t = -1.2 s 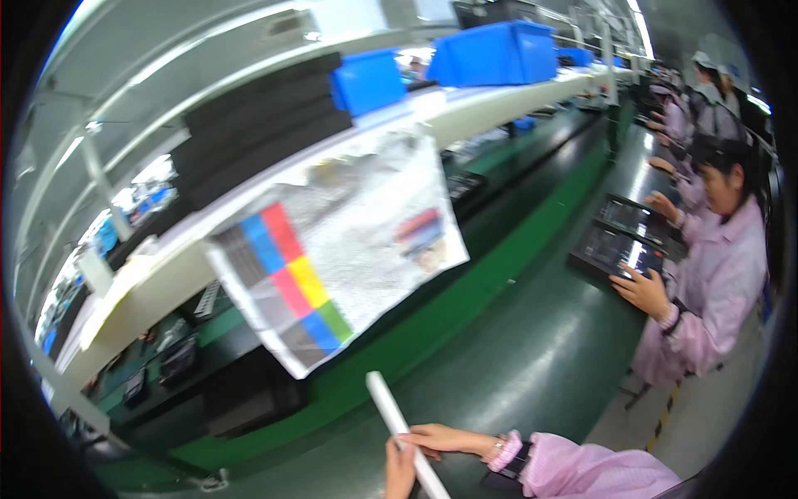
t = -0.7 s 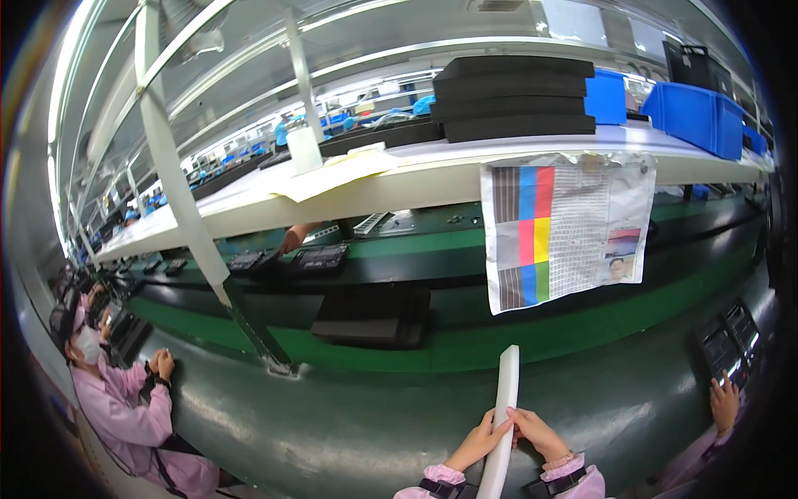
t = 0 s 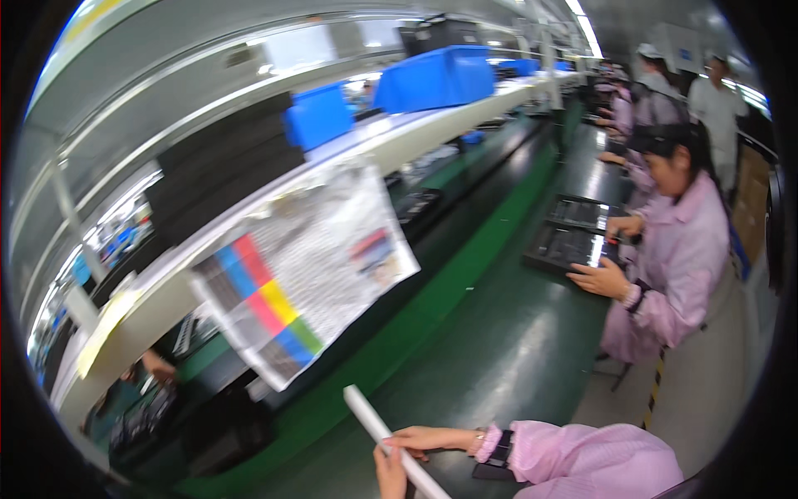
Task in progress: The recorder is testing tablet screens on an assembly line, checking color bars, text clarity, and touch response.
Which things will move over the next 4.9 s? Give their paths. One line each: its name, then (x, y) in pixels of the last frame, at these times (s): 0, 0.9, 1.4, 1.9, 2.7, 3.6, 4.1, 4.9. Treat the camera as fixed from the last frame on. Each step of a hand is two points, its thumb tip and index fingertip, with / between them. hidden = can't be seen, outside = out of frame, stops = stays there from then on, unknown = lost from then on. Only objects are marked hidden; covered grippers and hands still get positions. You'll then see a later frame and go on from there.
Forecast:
long white foam strip: (393, 445) (376, 438) (374, 439) (373, 438) (378, 442) (380, 448) stops
left hand: (389, 449)/(394, 445) (378, 451)/(388, 450) (376, 450)/(384, 446) (375, 450)/(383, 447) (380, 452)/(381, 446) stops

